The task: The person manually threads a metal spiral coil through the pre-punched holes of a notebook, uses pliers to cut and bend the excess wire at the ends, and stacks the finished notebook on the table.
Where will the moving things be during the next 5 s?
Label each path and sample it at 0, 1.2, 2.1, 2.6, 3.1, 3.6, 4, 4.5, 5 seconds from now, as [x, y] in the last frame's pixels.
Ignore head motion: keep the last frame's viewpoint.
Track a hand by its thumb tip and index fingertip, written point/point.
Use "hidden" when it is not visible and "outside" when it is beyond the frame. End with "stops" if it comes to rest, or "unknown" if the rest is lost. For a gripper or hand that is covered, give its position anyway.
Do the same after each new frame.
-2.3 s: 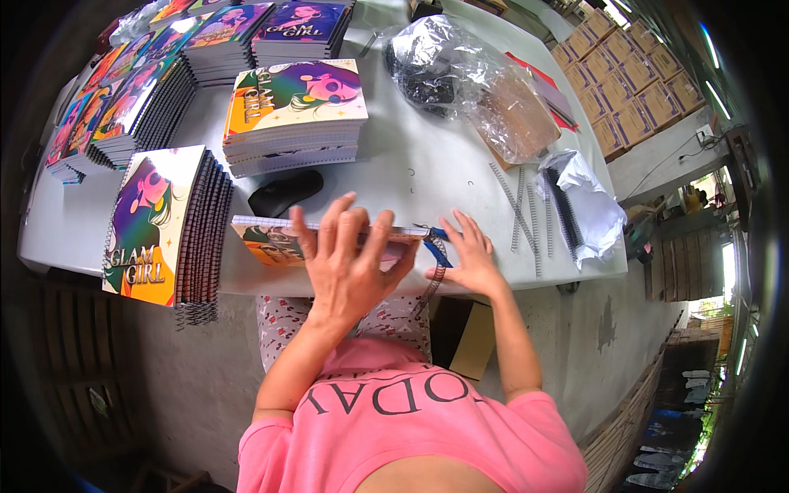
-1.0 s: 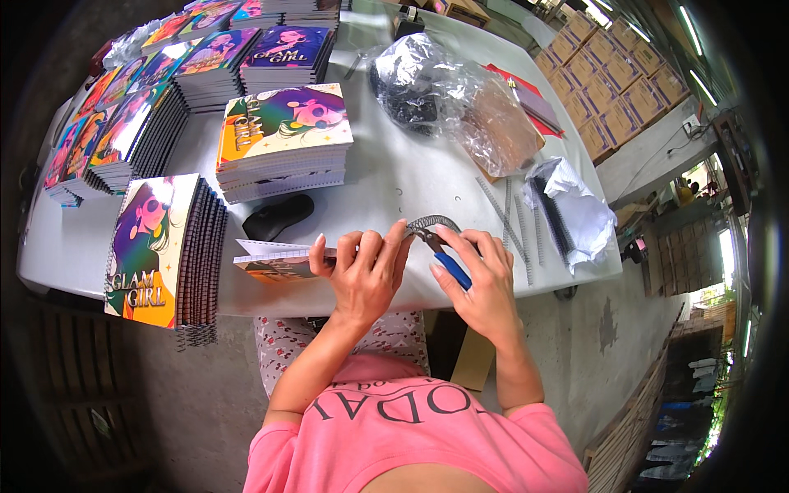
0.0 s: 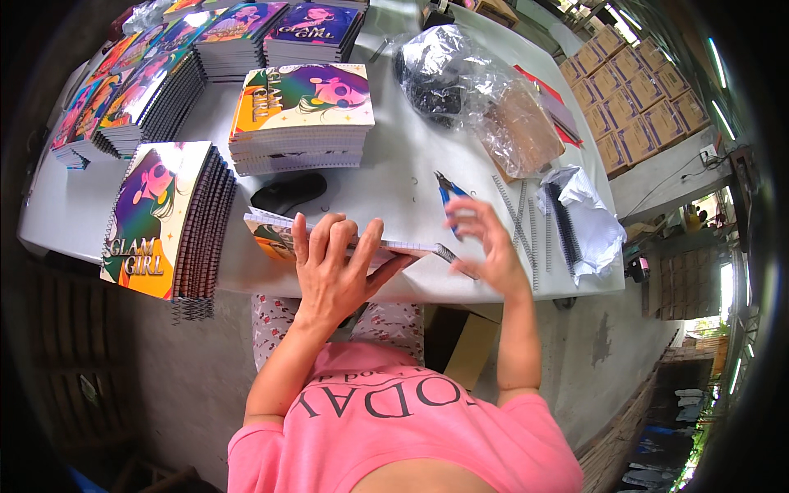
Glam Girl notebook: [333, 244] [300, 262] [309, 240] [306, 246] [328, 262] [330, 261] [346, 256] [343, 185] [339, 183]
blue-handled pliers: [450, 200] [438, 210] [438, 210] [438, 210] [438, 210] [438, 210] [438, 210] [467, 192] [360, 260]
flat black rubber pad: [288, 192] [288, 192] [482, 252] [382, 229] [387, 202] [373, 247] [336, 191] [387, 174] [387, 174]
metal spiral coil: [449, 256] [444, 296] [441, 266] [424, 260] [379, 255] [364, 256] [359, 247] [354, 177] [348, 166]
left hand: [398, 258]/[378, 222] [377, 282]/[362, 259] [403, 263]/[369, 233] [362, 257]/[310, 227] [362, 256]/[301, 216] [356, 255]/[270, 214] [341, 244]/[278, 216] [330, 224]/[316, 196] [322, 229]/[308, 192]
right hand: [447, 246]/[452, 208] [347, 224]/[319, 203] [438, 243]/[434, 241] [394, 210]/[384, 205] [389, 221]/[374, 214] [360, 226]/[333, 217] [373, 198]/[348, 183] [465, 207]/[479, 187] [367, 274]/[362, 223]

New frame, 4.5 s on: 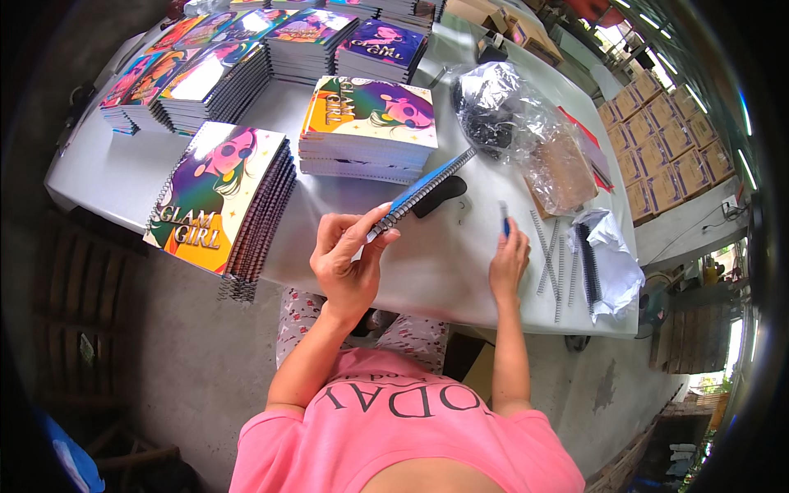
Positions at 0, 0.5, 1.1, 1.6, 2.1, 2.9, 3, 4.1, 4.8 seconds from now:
Glam Girl notebook: [413, 197] [408, 195] [403, 203] [353, 231] [192, 253] [215, 194] stops
Glam Girl notebook: [371, 110] [371, 110] [371, 110] [371, 110] [371, 110] [371, 110] [380, 108] [377, 234] [389, 229]
blue-handled pliers: [505, 222] [428, 261] [415, 280] [512, 255] stops
metal spiral coil: [423, 192] [418, 182] [411, 190] [336, 190] [145, 186] [258, 207] stops
metal spiral coil: [545, 253] [545, 253] [545, 253] [545, 253] [545, 253] [545, 253] [545, 253] [545, 253] [554, 239]
left hand: [390, 232]/[385, 204] [379, 235]/[379, 199] [361, 227]/[351, 195] [272, 244]/[251, 228] [96, 322]/[57, 296] [136, 265]/[135, 229] [182, 255]/[176, 219] [438, 252]/[432, 229] [442, 256]/[438, 247]
right hand: [500, 235]/[514, 219] [419, 280]/[424, 233] [416, 299]/[412, 258] [466, 218]/[486, 172] [274, 160]/[253, 119] [439, 105]/[471, 99] [431, 108]/[458, 106] [437, 267]/[439, 244] [558, 231]/[565, 210]

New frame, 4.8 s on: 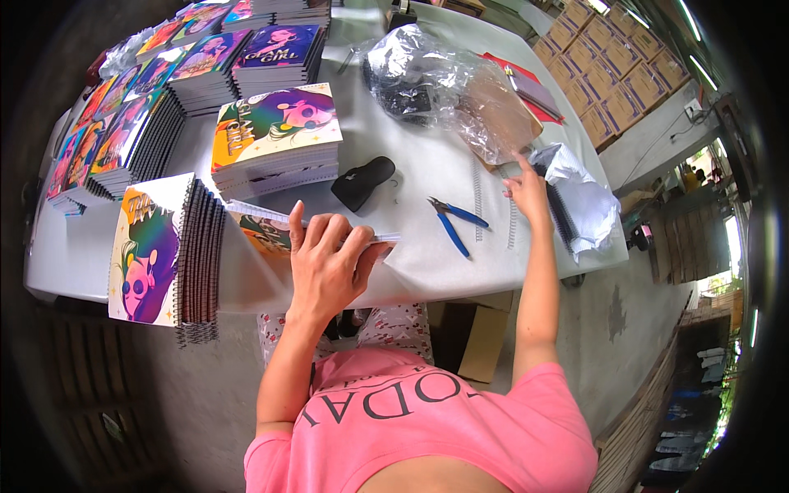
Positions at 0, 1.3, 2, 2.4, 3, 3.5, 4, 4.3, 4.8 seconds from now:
Glam Girl notebook: [308, 237] [310, 248] [297, 261] [291, 266] [285, 268] [270, 273] [282, 275] [282, 280] [297, 272]
flat black rubber pad: [362, 182] [362, 182] [362, 182] [412, 179] [400, 252] [372, 211] [392, 204] [385, 241] [312, 212]
metal spiral coil: [508, 191] [420, 245] [419, 264] [407, 278] [399, 293] [349, 280] [328, 276] [322, 271] [299, 260]
left hand: [377, 245]/[368, 238] [395, 254]/[374, 236] [386, 269]/[347, 252] [387, 270]/[345, 269] [388, 273]/[348, 254] [360, 266]/[306, 230] [347, 262]/[297, 240] [340, 254]/[275, 220] [335, 248]/[262, 222]
right hand: [512, 180]/[514, 156] [426, 252]/[417, 240] [414, 216]/[394, 205] [401, 200]/[385, 187] [411, 259]/[405, 262] [379, 231]/[362, 220] [367, 220]/[352, 210] [355, 219]/[337, 218] [328, 219]/[299, 214]

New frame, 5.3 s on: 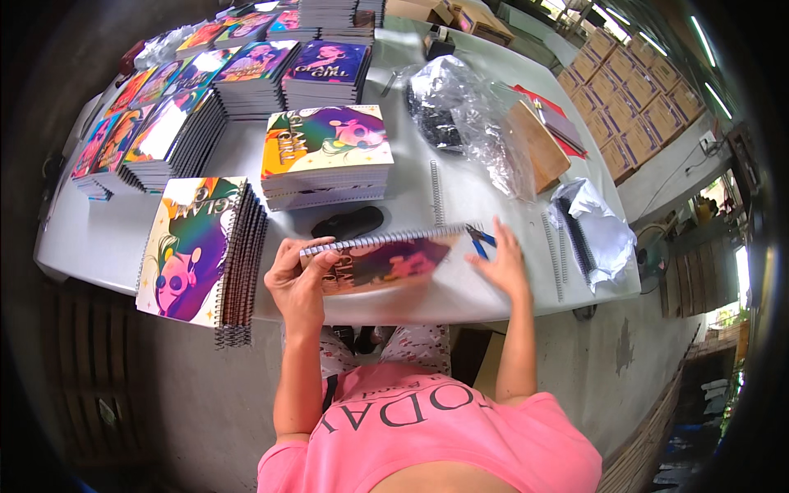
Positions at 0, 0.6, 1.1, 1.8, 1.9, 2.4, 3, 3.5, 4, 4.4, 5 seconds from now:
Glam Girl notebook: [380, 263] [393, 219] [383, 234] [272, 249] [200, 248] [196, 243] [188, 247] stops
Glam Girl notebook: [327, 139] [327, 139] [327, 139] [327, 139] [327, 139] [327, 139] [362, 136] [358, 288] [349, 277] stops
blue-handled pliers: [480, 240] [419, 285] [435, 299] [502, 289] stops
metal spiral coil: [388, 238] [407, 217] [393, 220] [197, 237] [128, 258] [148, 240] stops
metal spiral coil: [436, 195] [436, 195] [436, 195] [436, 195] [436, 195] [436, 195] [436, 195] [436, 195] [446, 203] [478, 270] [487, 207]
left hand: [334, 254]/[329, 243] [362, 262]/[373, 236] [354, 255]/[324, 229] [194, 316]/[145, 300] [144, 310]/[108, 299] [154, 284]/[146, 272] [288, 311]/[245, 298] [411, 267]/[403, 252] [410, 279]/[402, 274] [428, 286]/[403, 279] [433, 271]/[409, 269]
right hand: [480, 245]/[493, 217] [410, 310]/[406, 276] [435, 306]/[432, 269] [358, 201]/[396, 126] [267, 179]/[305, 96] [218, 204]/[228, 160] [400, 131]/[417, 136] [426, 285]/[418, 267] [436, 176]/[443, 152] [469, 254]/[454, 234] [558, 189]/[549, 169]

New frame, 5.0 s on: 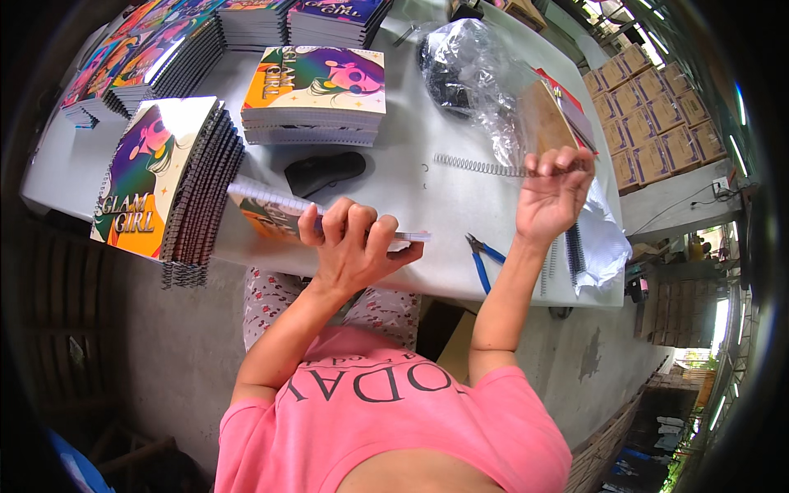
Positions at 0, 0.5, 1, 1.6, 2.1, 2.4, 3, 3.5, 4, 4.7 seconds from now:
Glam Girl notebook: [320, 224] [319, 232] [324, 226] [332, 223] [333, 229] [329, 227] [321, 241] [321, 237] [313, 228] [336, 225]
flat black rubber pad: [324, 173] [324, 173] [324, 173] [324, 173] [324, 173] [324, 173] [318, 176] [435, 238] [472, 252] [405, 255]
metal spiral coil: [487, 168] [463, 235] [447, 233] [474, 242] [461, 238] [448, 241] [431, 290] [436, 272] [429, 279] [360, 243]
left hand: [413, 233]/[385, 225] [412, 241]/[392, 224] [416, 234]/[398, 205] [412, 227]/[407, 205] [374, 240]/[363, 214] [382, 234]/[360, 203] [383, 268]/[354, 234] [399, 259]/[346, 253] [401, 268]/[349, 200] [350, 239]/[295, 204]
right hand: [569, 172]/[563, 148] [447, 239]/[444, 221] [436, 232]/[426, 226] [430, 238]/[433, 222] [435, 242]/[443, 211] [437, 245]/[438, 225] [360, 186]/[337, 167] [428, 239]/[430, 233] [421, 228]/[419, 219] [387, 213]/[379, 204]

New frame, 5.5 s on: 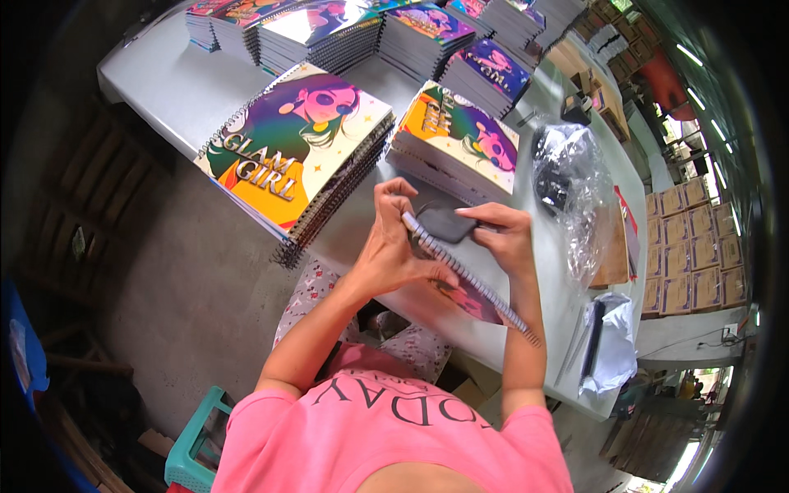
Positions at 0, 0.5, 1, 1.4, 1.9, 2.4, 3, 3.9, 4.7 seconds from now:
Glam Girl notebook: [456, 277] [468, 288] [527, 244] [541, 262] [534, 259] [521, 255] [411, 82] [274, 138] [300, 124]
blue-handled pliers: [555, 348] [555, 348] [518, 339] [520, 315] [486, 312] [513, 312] [519, 319] [528, 331] [528, 331]
flat black rubber pad: [445, 223] [428, 222] [498, 238] stops
metal spiral coil: [471, 280] [471, 281] [530, 235] [547, 246] [542, 244] [532, 219] [411, 140] [324, 182] [354, 164]
left hand: [454, 282]/[408, 207] [444, 270]/[403, 215] [457, 244]/[460, 221] [461, 254]/[482, 230] [440, 257]/[479, 242] [406, 219]/[372, 162] [163, 171]/[138, 149] [187, 156]/[219, 136] [330, 323]/[301, 270]
right hand: [463, 240]/[452, 221] [460, 239]/[452, 216] [508, 342]/[528, 326] [479, 314]/[519, 294] [455, 313]/[466, 297] [499, 310]/[523, 295] [532, 48]/[511, 27] [422, 91]/[380, 98] [503, 160]/[513, 170]

